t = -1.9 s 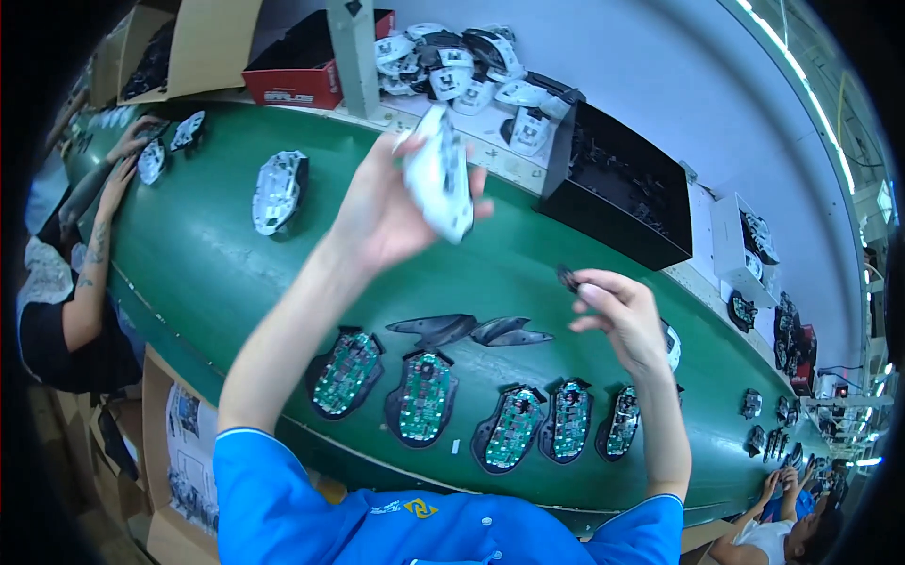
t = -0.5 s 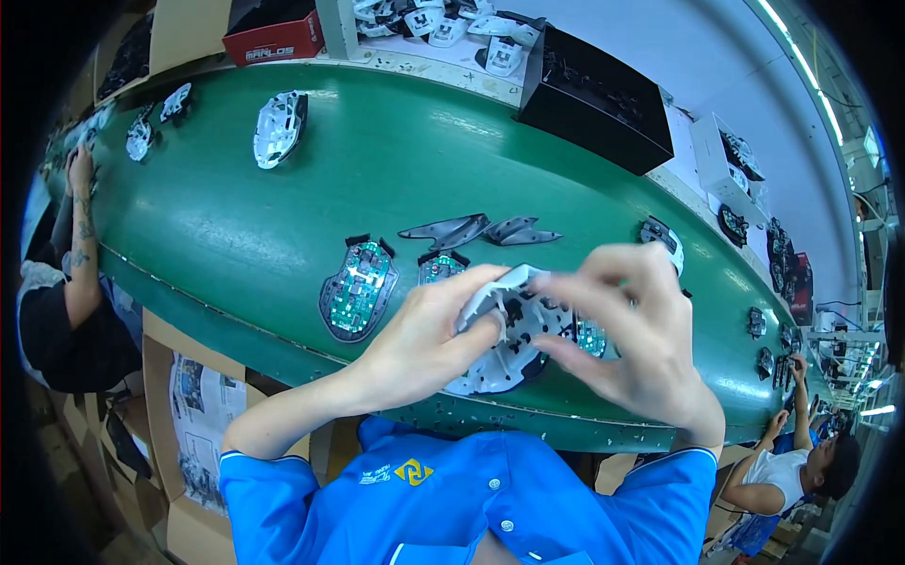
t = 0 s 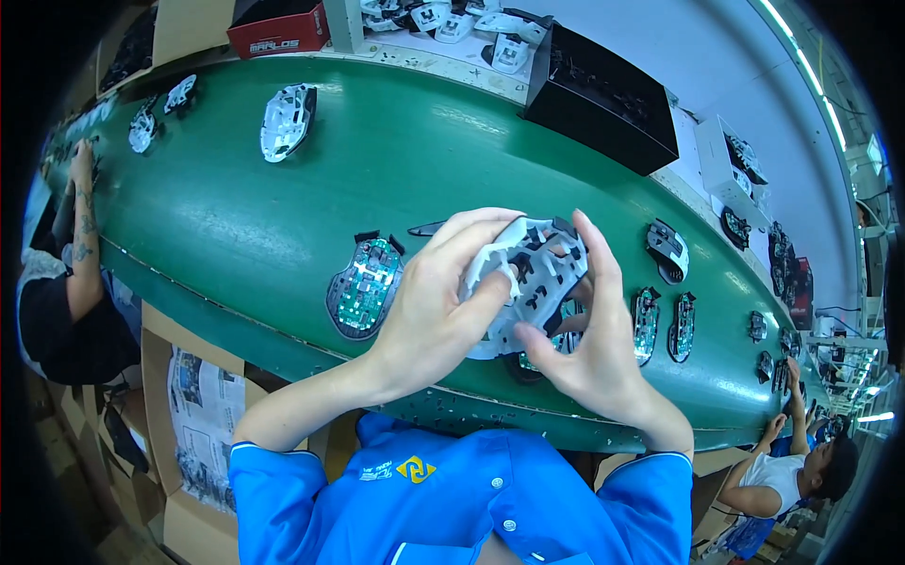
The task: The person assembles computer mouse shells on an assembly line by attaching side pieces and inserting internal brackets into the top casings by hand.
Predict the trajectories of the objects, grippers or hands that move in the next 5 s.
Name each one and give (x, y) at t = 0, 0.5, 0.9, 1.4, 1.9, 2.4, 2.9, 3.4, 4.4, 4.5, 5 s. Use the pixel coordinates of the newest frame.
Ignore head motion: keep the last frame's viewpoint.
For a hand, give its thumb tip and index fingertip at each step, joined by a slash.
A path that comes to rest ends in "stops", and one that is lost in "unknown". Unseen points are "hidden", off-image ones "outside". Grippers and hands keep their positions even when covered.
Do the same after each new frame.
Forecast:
white and black mouse shell: (523, 285) (548, 300) (552, 308) (541, 295) (541, 299) (463, 287) (409, 271) (446, 274) (492, 293) (494, 295) (483, 306)
curved black side piece: (535, 234) (535, 234) (535, 234) (535, 234) (535, 234) (535, 234) (535, 234) (555, 241) (500, 343) (495, 354) (489, 374)
small black bracket: (520, 268) (546, 297) (548, 306) (533, 289) (530, 291) (458, 283) (413, 272) (432, 275) hidden hidden hidden
left hand: (502, 279)/(520, 233) (507, 335)/(519, 260) (512, 328)/(518, 262) (508, 319)/(508, 262) (501, 318)/(502, 254) (432, 323)/(431, 258) (391, 289)/(425, 253) (376, 272)/(445, 241) (457, 389)/(451, 218) (463, 394)/(449, 218) (461, 392)/(434, 255)
right hand: (529, 329)/(575, 215) (541, 320)/(605, 230) (535, 321)/(590, 252) (526, 317)/(564, 247) (522, 320)/(567, 237) (513, 382)/(502, 356) (561, 489)/(565, 484) (554, 254)/(553, 236) (532, 327)/(545, 303) (526, 339)/(540, 311) (512, 358)/(556, 308)

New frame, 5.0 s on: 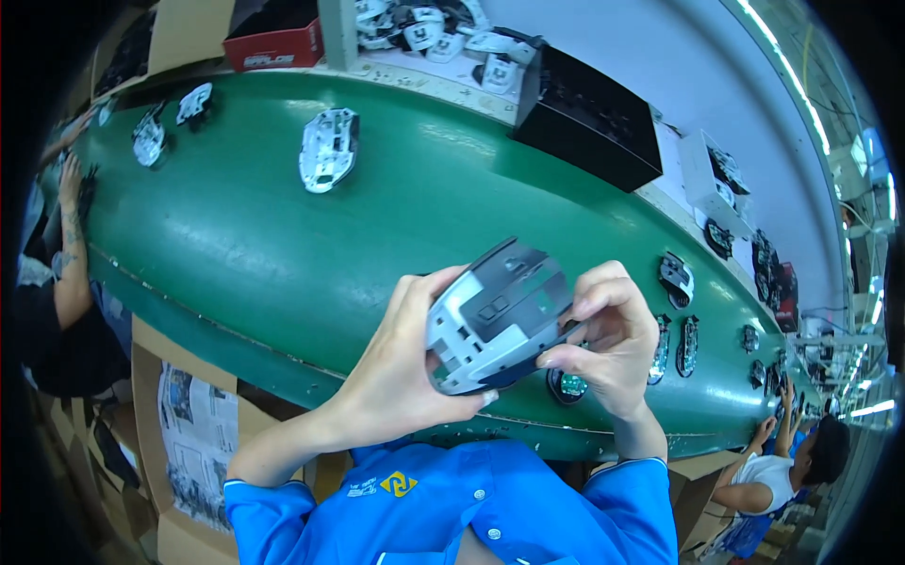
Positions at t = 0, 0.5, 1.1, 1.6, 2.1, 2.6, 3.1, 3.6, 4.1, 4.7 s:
white and black mouse shell: (498, 316) (515, 342) (520, 340) (522, 336) (673, 255) stops
white and black mouse shell: (330, 150) (330, 150) (330, 150) (330, 150) (330, 150) (368, 126) (367, 139) (330, 167) (517, 211) (565, 304)
curved black side piece: (520, 367) (554, 383) hidden hidden hidden hidden hidden hidden hidden hidden
curved black side piece: (496, 261) (496, 261) (496, 261) (496, 261) (496, 261) (551, 243) (537, 280) stops
small black bracket: hidden hidden hidden hidden hidden hidden hidden hidden (529, 265) (550, 303)
left hand: (485, 393)/(461, 267) (499, 411)/(497, 293) (516, 399)/(508, 300) (493, 369)/(485, 272) (323, 158)/(289, 116) (356, 143)/(304, 113) (353, 161)/(343, 141) (296, 171)/(310, 176) (445, 253)/(451, 225) (530, 369)/(521, 274)
right hand: (534, 357)/(573, 310) (559, 401)/(531, 239) (549, 412)/(528, 280) (559, 369)/(558, 286) (598, 303)/(573, 266) (579, 268)/(574, 261) (609, 120)/(603, 108) (535, 95)/(532, 93) (532, 273)/(537, 248) (566, 322)/(576, 306)

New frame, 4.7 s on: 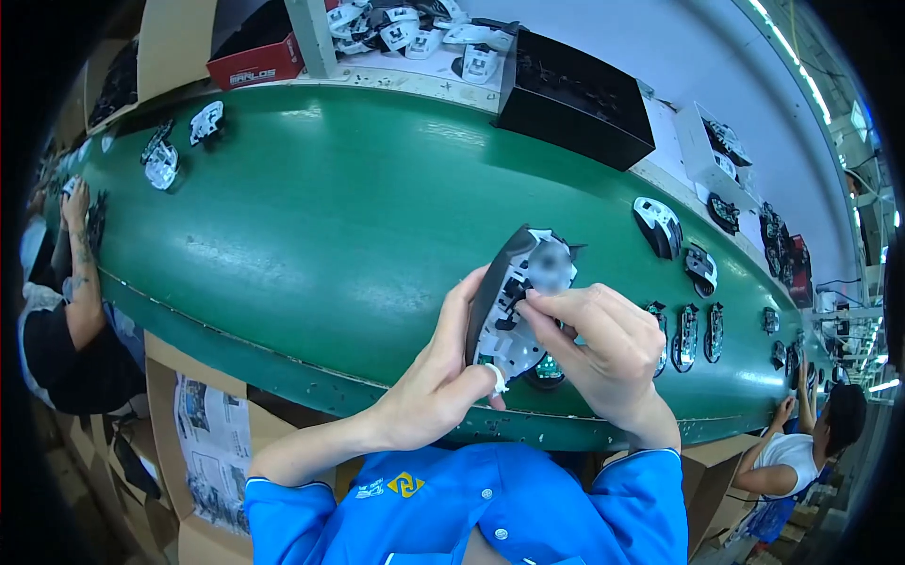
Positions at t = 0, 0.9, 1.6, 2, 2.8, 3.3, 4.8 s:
white and black mouse shell: (516, 304) (512, 309) (505, 332) (516, 319) (531, 318) (632, 208) (655, 239)
white and black mouse shell: (472, 35) (472, 35) (472, 35) (472, 35) (472, 35) (472, 35) (469, 217)
curved black side piece: (523, 264) (523, 264) (523, 264) (523, 264) (523, 264) (523, 264) (563, 296)
small black bracket: (513, 298) (509, 301) (507, 316) (520, 308) (528, 314) hidden hidden
left hand: (494, 371)/(485, 266) (487, 337)/(496, 265) (491, 324)/(501, 292) (492, 314)/(499, 278) (496, 335)/(494, 279) (370, 138)/(360, 108) (480, 244)/(467, 208)
right hand: (534, 317)/(541, 301) (517, 320)/(538, 239) (518, 345)/(523, 254) (510, 331)/(574, 254) (517, 331)/(544, 278) (648, 229)/(643, 196) (605, 282)/(602, 258)

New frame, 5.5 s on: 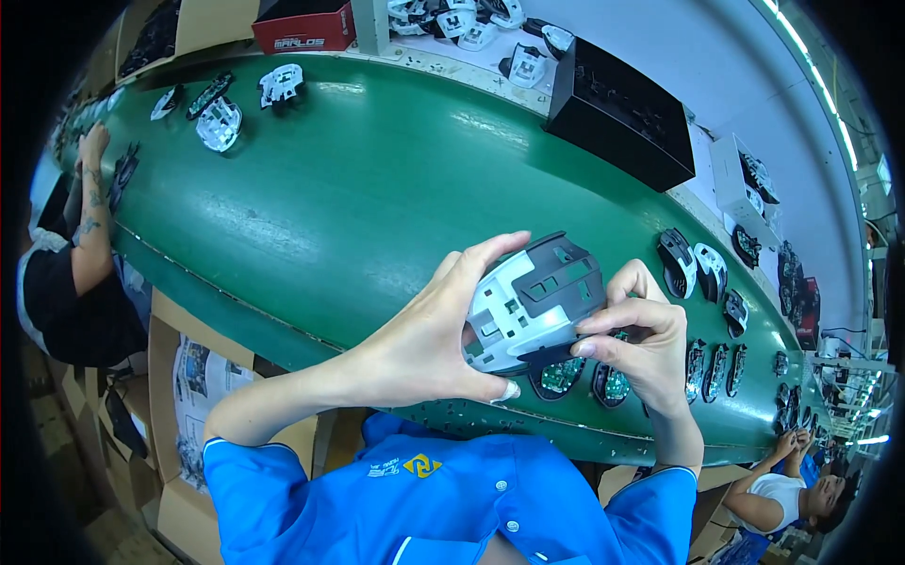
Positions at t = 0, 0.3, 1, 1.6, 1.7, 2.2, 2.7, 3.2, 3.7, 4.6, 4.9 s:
white and black mouse shell: (534, 304) (519, 310) (525, 317) (550, 335) (548, 341) (540, 322) (431, 268) (429, 254) (501, 335) (525, 362) (542, 337)
curved black side piece: (544, 355) (545, 360) (553, 363) (566, 385) (565, 390) hidden hidden hidden hidden hidden hidden
small black bracket: hidden hidden hidden hidden hidden hidden hidden hidden (523, 318) (540, 359) (555, 324)
left hand: (507, 385)/(519, 238) (503, 388)/(509, 256) (500, 381)/(524, 260) (523, 399)/(542, 280) (520, 401)/(540, 288) (534, 383)/(538, 274) (400, 225)/(476, 262) (380, 200)/(457, 210) (485, 257)/(548, 285) (514, 388)/(554, 316) (530, 339)/(545, 311)
right hand: (572, 359)/(577, 324) (567, 355)/(597, 309) (569, 369)/(603, 304) (574, 408)/(569, 235) (569, 410)/(568, 251) (552, 374)/(560, 249) (653, 103)/(651, 94) (615, 99)/(620, 100) (576, 329)/(564, 310) (565, 377)/(553, 339) (578, 357)/(608, 295)

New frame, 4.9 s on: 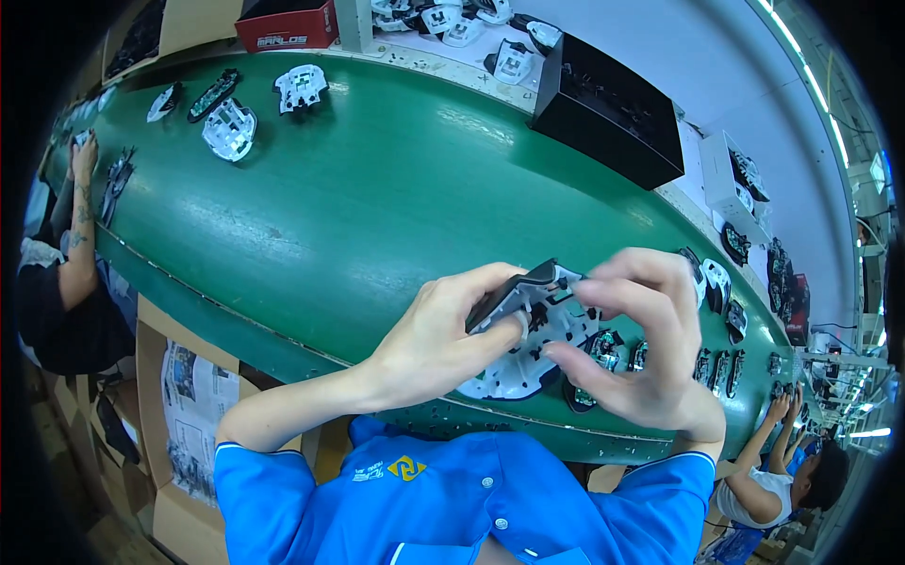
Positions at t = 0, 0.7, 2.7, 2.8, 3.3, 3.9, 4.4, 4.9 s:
white and black mouse shell: (527, 331) (537, 299) hidden hidden (659, 274) stops
small black bracket: (536, 316) (541, 298) hidden hidden hidden hidden hidden hidden
left hand: (514, 331)/(528, 305) (509, 304)/(525, 269) (263, 245)/(257, 195) (274, 237)/(271, 198) (516, 266)/(507, 222) (522, 307)/(514, 280) (482, 285)/(487, 257) (421, 256)/(419, 222)
right hand: (558, 347)/(582, 290) (528, 319)/(603, 243) (743, 511)/(742, 517) (662, 526)/(669, 531) (619, 463)/(639, 470) (621, 397)/(645, 393) (640, 444)/(654, 437) (632, 410)/(636, 393)

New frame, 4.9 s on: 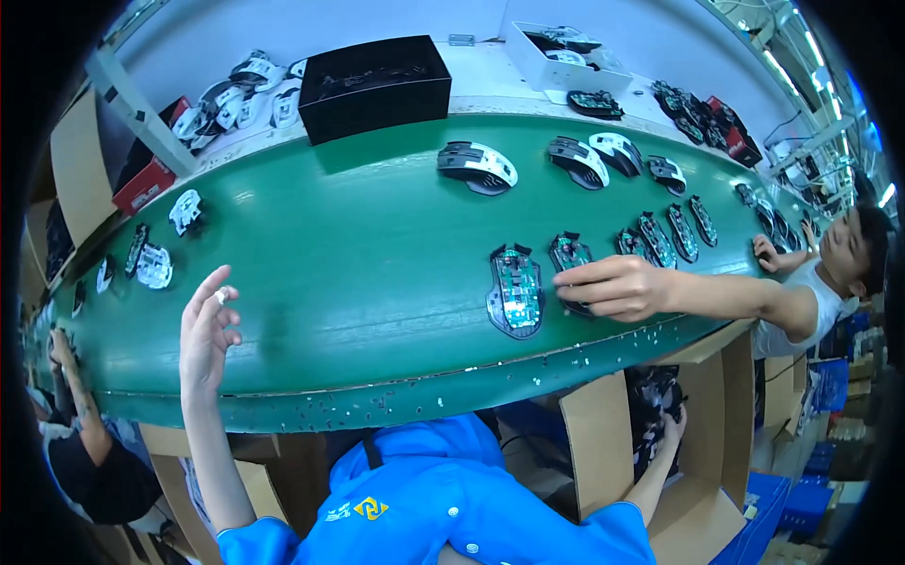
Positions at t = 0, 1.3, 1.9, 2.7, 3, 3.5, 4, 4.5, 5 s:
white and black mouse shell: (286, 109) (286, 109) (286, 109) (286, 109) (286, 109) (286, 109) (286, 109) (287, 114) (267, 212)
clear plastic bag: hidden (233, 318) (157, 287) outside hidden hidden hidden hidden hidden
curved black side piece: hidden hidden hidden hidden hidden (331, 249) (341, 244) (339, 230) (269, 209)
left hand: (224, 291)/(228, 270) (202, 321)/(209, 308) (149, 300)/(141, 277) (220, 189)/(227, 151) (386, 199)/(404, 160) (156, 288)/(152, 269) (217, 162)/(212, 149) (299, 117)/(276, 120) (259, 198)/(284, 199)
right hand: (602, 319)/(593, 300) (248, 285)/(252, 231) (165, 311)/(141, 266) outside (686, 465)/(706, 454) (378, 294)/(362, 263) (339, 247)/(340, 233) (355, 213)/(354, 214) (308, 189)/(308, 182)

